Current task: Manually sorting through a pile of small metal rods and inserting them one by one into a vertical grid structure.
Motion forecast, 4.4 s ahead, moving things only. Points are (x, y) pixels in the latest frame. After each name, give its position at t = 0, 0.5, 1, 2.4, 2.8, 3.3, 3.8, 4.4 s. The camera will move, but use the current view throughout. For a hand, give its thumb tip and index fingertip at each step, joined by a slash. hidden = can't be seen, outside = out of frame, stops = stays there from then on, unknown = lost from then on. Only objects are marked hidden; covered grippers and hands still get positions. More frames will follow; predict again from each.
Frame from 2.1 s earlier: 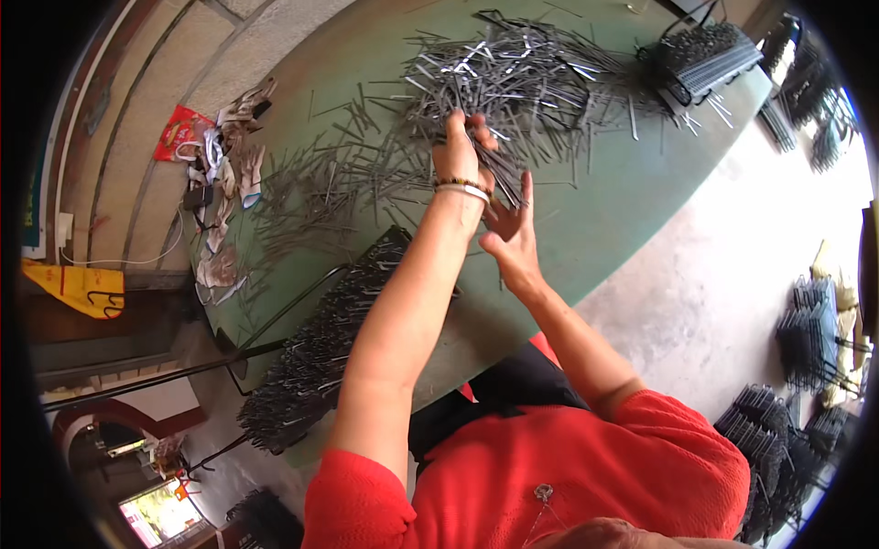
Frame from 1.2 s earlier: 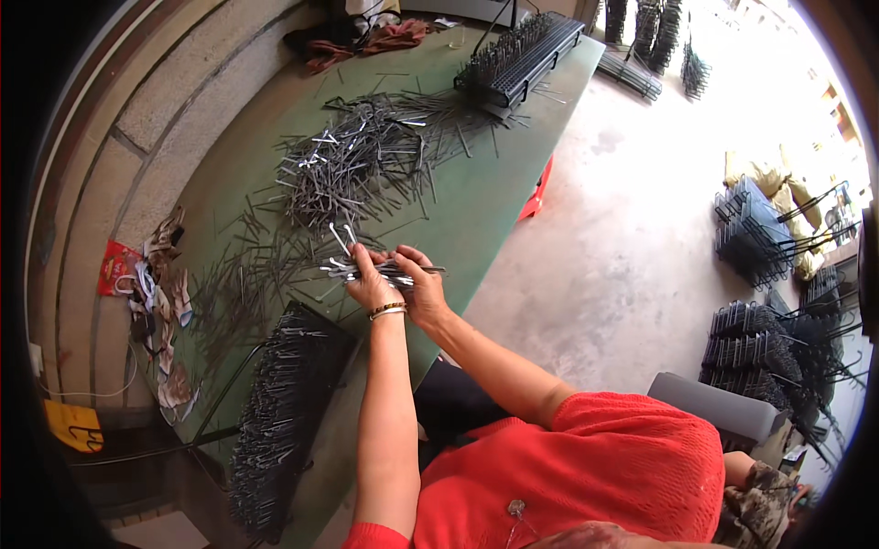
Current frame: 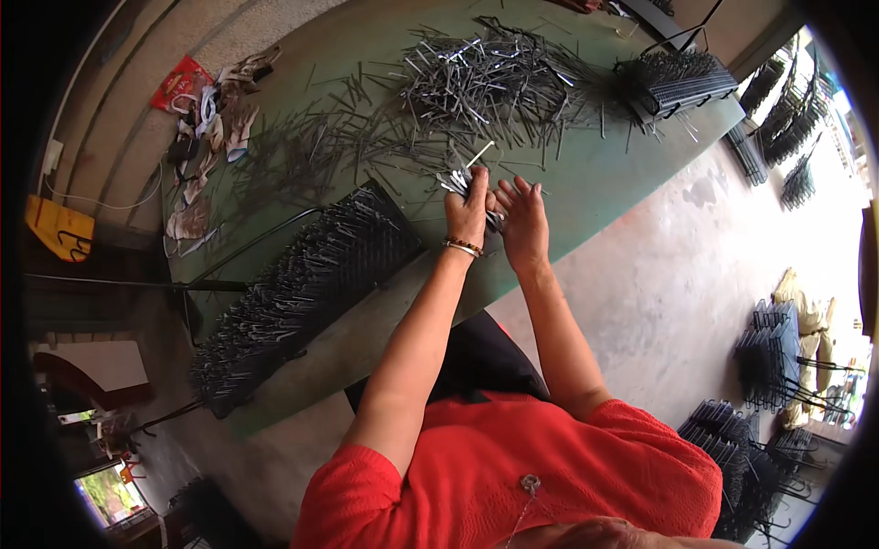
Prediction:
bundle of small metal rods: (472, 196) (486, 230) (489, 218) (428, 274) (425, 322) (404, 352) (412, 360) (384, 346)
single thin metal rod: hidden hidden hidden (465, 213) (458, 237) hidden hidden hidden
left hand: (485, 172)/(489, 175) (494, 195)/(496, 203) (472, 181)/(495, 190) (437, 251)/(449, 244) (422, 305)/(438, 301) (415, 341)/(423, 337) (420, 354)/(428, 346) (391, 336)/(396, 322)
right hand: (535, 191)/(513, 182) (504, 161)/(504, 174) (497, 237)/(493, 223) (486, 224)/(481, 213) (508, 212)/(502, 196) (373, 197)/(371, 181) (362, 215)/(354, 206) (382, 314)/(385, 308)

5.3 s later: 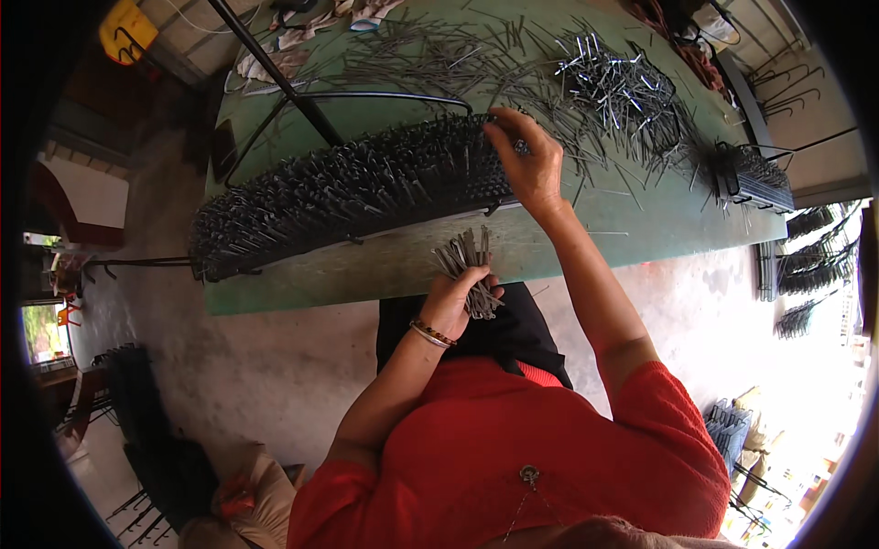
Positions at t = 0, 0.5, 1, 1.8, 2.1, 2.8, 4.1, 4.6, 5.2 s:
bundle of small metal rods: (471, 272) (466, 270) (462, 260) (473, 269) (471, 269) (467, 264) (466, 267) (466, 266) (453, 265)
left hand: (485, 269)/(488, 260) (483, 267)/(483, 263) (477, 249)/(475, 243) (491, 269)/(494, 253) (490, 268)/(490, 257) (485, 258)/(485, 248) (478, 263)/(482, 246) (481, 263)/(483, 249) (473, 260)/(471, 248)
right hand: (491, 130)/(497, 112) (479, 147)/(480, 135) (485, 214)/(483, 212) (496, 137)/(498, 122) (490, 151)/(491, 134) (498, 159)/(499, 141) (470, 159)/(466, 144) (471, 161)/(467, 147) (466, 195)/(469, 183)

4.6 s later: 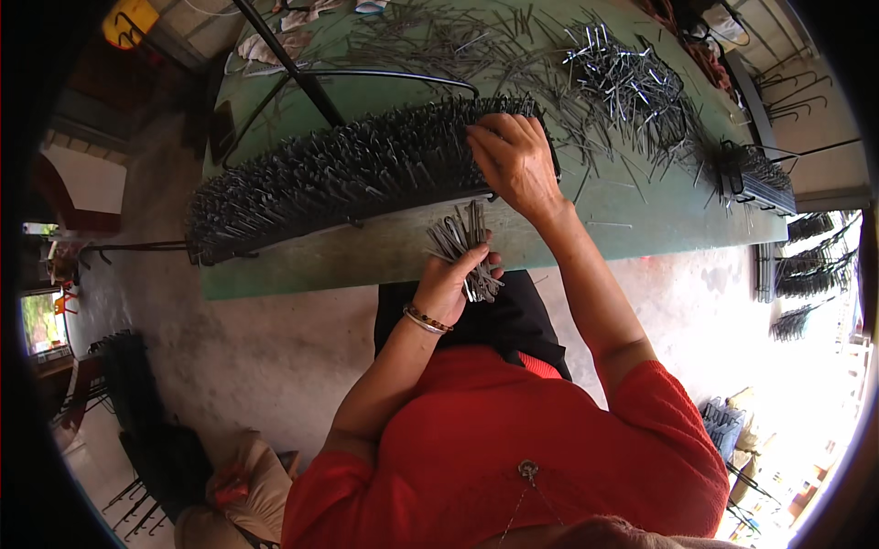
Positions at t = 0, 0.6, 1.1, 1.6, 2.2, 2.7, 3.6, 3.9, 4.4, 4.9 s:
bundle of small metal rods: (468, 253) (456, 250) (456, 256) (450, 255) stops
left hand: (484, 249)/(487, 235) (477, 247)/(475, 234) (479, 249)/(475, 239) (463, 240)/(467, 234) (467, 247)/(471, 238) (468, 250)/(471, 241) (467, 247)/(468, 232) (461, 239)/(465, 229) (465, 246)/(465, 240) (462, 248)/(460, 242)
right hand: (478, 145)/(474, 130) (472, 179)/(475, 167) (469, 200)/(475, 199) (473, 125)/(476, 126) (456, 132)/(463, 126) (455, 144)/(459, 134) (460, 160)/(468, 151) (458, 203)/(463, 199) (463, 185)/(465, 186) (453, 132)/(452, 122)

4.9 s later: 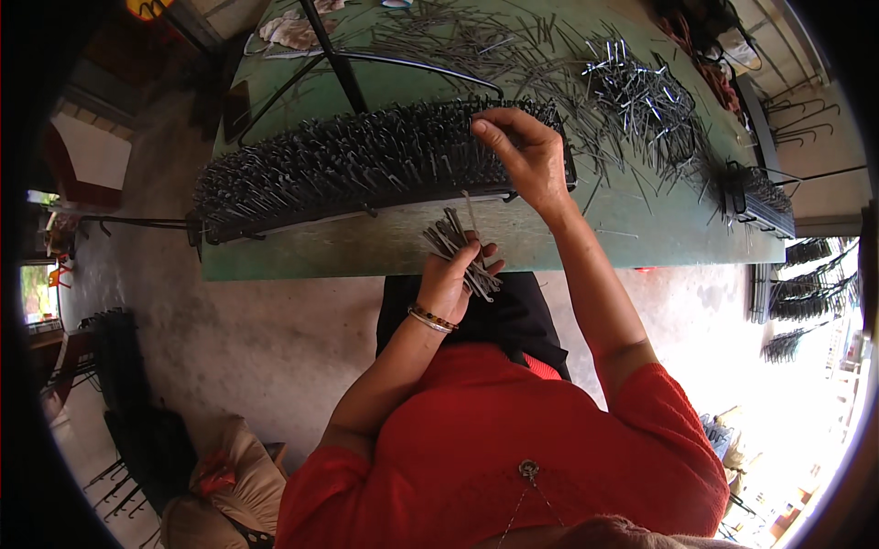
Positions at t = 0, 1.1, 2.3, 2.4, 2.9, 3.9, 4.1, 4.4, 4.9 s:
bundle of small metal rods: (463, 254) (468, 257) (466, 259) (467, 259) (465, 253) (481, 265) (481, 262) (476, 255) (482, 266)
left hand: (477, 244)/(475, 239) (480, 247)/(480, 241) (481, 250)/(479, 241) (481, 249)/(481, 241) (480, 245)/(481, 238) (496, 261)/(505, 254) (492, 262)/(502, 252) (489, 250)/(500, 238) (495, 260)/(506, 251)
right hand: (480, 129)/(479, 119) (472, 137)/(476, 126) (470, 155)/(467, 140) (475, 153)/(473, 139) (480, 167)/(482, 147) (514, 128)/(520, 115) (508, 140)/(511, 128) (498, 180)/(502, 169) (521, 135)/(520, 122)

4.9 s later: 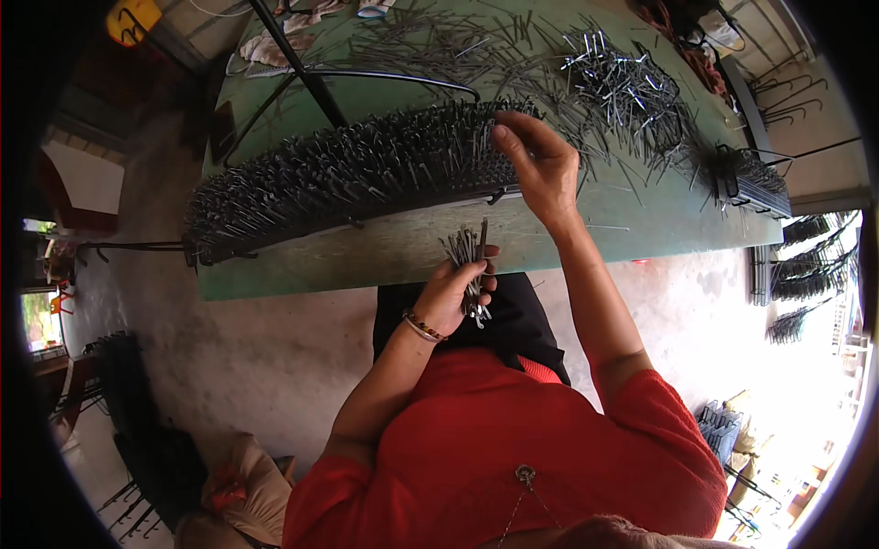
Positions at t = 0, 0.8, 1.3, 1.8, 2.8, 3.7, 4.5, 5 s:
right hand: (497, 136)/(496, 124) (478, 173)/(482, 166) (490, 138)/(491, 124) (459, 159)/(458, 145) (495, 120)/(495, 127) (479, 130)/(479, 131) (429, 141)/(430, 138) (418, 143)/(421, 136)

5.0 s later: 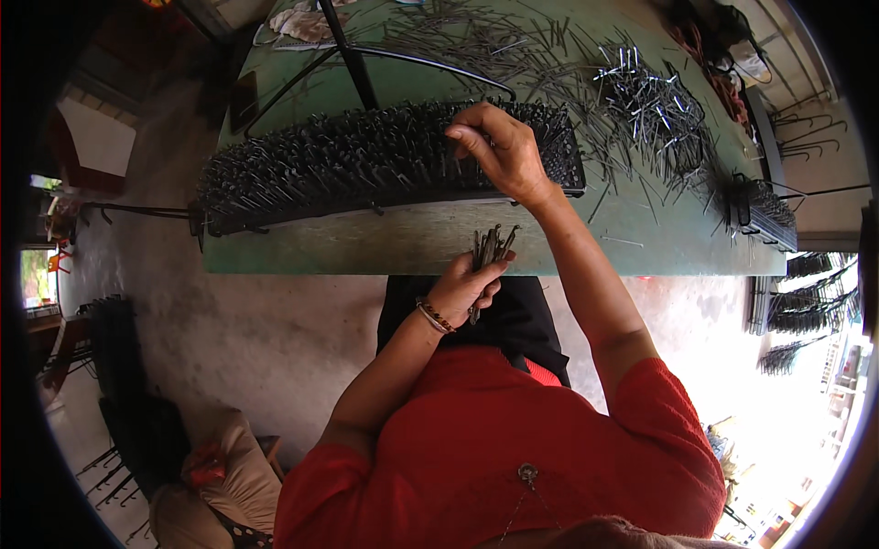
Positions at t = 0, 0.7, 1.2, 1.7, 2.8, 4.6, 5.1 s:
bundle of small metal rods: (484, 267) (485, 268) (475, 256) (467, 256) hidden (471, 258) (468, 259)
right hand: (455, 135)/(459, 129) (440, 161)/(434, 148) (487, 165)/(489, 153) (485, 196)/(489, 194) (473, 145)/(471, 134) (471, 147)/(469, 136) (479, 148)/(477, 137)

